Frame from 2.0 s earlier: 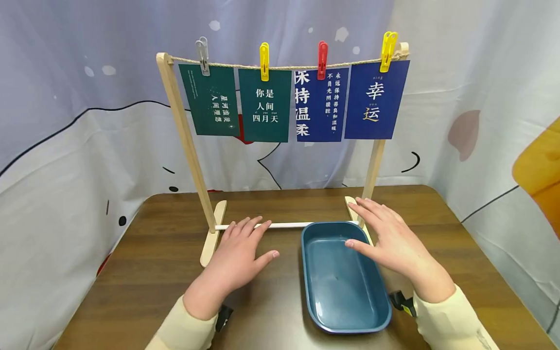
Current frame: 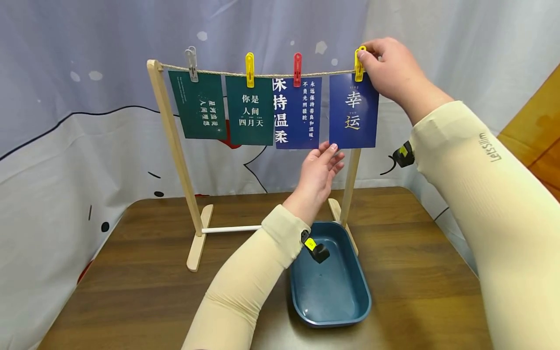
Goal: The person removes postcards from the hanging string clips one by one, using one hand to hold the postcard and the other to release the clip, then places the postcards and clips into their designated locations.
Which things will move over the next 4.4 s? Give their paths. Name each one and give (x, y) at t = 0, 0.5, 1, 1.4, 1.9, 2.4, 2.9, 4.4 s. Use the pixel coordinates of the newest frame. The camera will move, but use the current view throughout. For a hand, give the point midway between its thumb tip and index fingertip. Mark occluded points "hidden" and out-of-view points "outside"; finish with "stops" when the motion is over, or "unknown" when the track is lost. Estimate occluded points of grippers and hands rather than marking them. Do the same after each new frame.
blue postcard with 幸运 text: (353, 111) (354, 110) (353, 115) (354, 125) (351, 139) (335, 178) (297, 211) (240, 278)
yellow clothespin: (360, 64) (358, 64) (360, 63) (365, 60) (378, 48) (388, 91) (351, 185) (318, 246)
left hand: (330, 146) (335, 146) (333, 149) (332, 157) (328, 168) (309, 200) (275, 233) (220, 303)
right hand: (355, 54) (354, 54) (357, 50) (368, 48) (387, 40) (392, 81) (347, 178) (315, 251)

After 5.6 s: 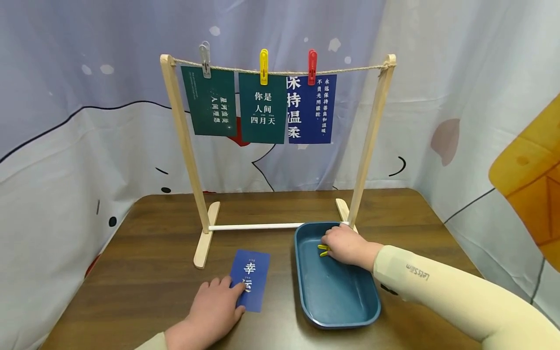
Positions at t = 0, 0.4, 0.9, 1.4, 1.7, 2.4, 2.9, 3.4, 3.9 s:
left hand: (244, 294) (245, 294) (245, 294) (253, 273) (265, 244) (282, 175) (291, 147) (295, 143) (295, 143)
right hand: (323, 248) (322, 247) (322, 246) (319, 232) (316, 214) (332, 102) (320, 59) (307, 58) (307, 58)

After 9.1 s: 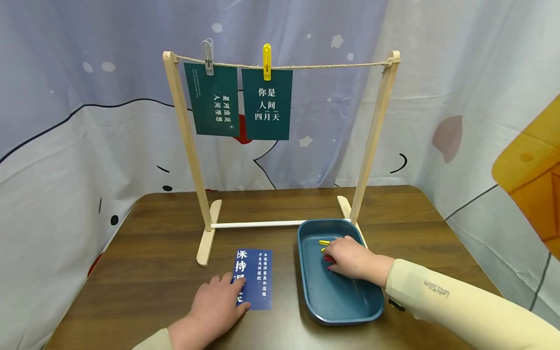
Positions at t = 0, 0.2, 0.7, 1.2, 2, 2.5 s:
left hand: (246, 290) (245, 290) (246, 288) (243, 273) (254, 177) (256, 143)
right hand: (325, 263) (325, 263) (324, 262) (324, 244) (299, 122) (282, 51)

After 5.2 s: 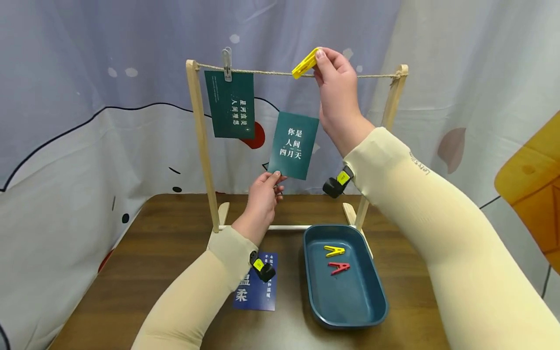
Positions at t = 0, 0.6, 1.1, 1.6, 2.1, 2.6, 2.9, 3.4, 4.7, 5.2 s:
green postcard with 你是人间四月天 text: (293, 146) (285, 191) (273, 238) (258, 267) (254, 276) stops
yellow clothespin: (306, 63) (315, 163) (322, 229) (330, 257) (332, 264) (337, 274) (339, 280) (342, 284) stops
left hand: (277, 174) (272, 216) (257, 258) (247, 285) (233, 298) (232, 302) (243, 295) (252, 297) (254, 240) (251, 173)
right hand: (312, 56) (316, 157) (317, 228) (323, 258) (325, 266) (327, 274) (331, 282) (333, 286) (319, 245) (282, 143)

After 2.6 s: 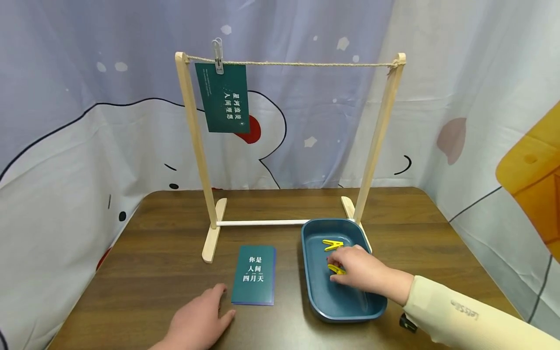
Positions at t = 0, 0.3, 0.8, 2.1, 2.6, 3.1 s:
yellow clothespin: (335, 269) (337, 276) (340, 280) stops
left hand: (230, 299) (241, 292) (250, 293) (251, 237) (246, 169) (228, 135)
right hand: (326, 270) (329, 277) (331, 282) (316, 241) (276, 137) (237, 63)

